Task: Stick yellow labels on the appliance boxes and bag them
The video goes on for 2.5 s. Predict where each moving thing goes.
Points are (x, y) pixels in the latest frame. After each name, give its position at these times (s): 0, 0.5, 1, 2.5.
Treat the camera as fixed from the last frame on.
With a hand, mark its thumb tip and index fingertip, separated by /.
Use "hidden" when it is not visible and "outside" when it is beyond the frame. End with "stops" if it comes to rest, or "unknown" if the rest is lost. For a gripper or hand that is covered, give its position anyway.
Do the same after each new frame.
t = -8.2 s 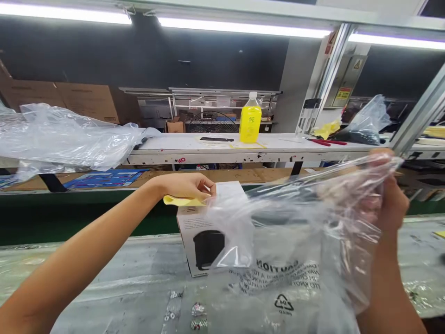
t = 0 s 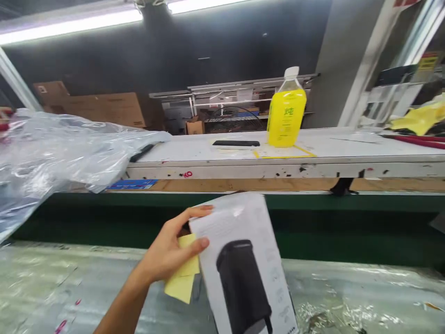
yellow label sheet: (182, 274) outside (260, 253) (239, 199)
white appliance box: (243, 269) (261, 320) outside outside
left hand: (209, 237)/(209, 216) outside/(191, 330) (290, 208)/(237, 235) (233, 225)/(248, 218)

